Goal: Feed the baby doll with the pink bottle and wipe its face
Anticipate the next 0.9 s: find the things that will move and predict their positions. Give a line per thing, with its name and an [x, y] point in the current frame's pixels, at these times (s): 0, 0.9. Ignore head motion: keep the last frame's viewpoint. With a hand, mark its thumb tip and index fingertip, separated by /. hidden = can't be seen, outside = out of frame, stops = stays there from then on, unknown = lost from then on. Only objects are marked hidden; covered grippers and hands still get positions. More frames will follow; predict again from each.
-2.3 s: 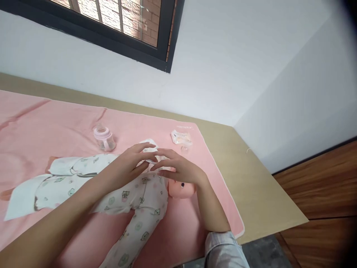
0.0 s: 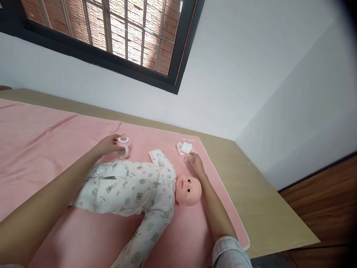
pink baby bottle: [123, 147] [157, 164]
clear bottle cap: [188, 159] [167, 153]
left hand: [127, 144]/[124, 138] [161, 169]/[162, 148]
right hand: [189, 161]/[189, 154] [167, 163]/[169, 145]

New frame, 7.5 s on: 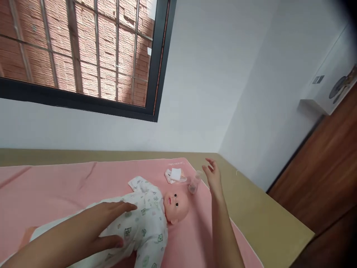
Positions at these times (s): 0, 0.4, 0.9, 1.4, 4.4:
pink baby bottle: [194, 185] [194, 185] [194, 185] [194, 183] [98, 191]
clear bottle cap: [198, 176] [198, 176] [198, 176] [199, 172] [188, 186]
right hand: [204, 166]/[206, 160] [195, 179]/[200, 165] [195, 181]/[202, 166] [195, 177]/[201, 165] unknown

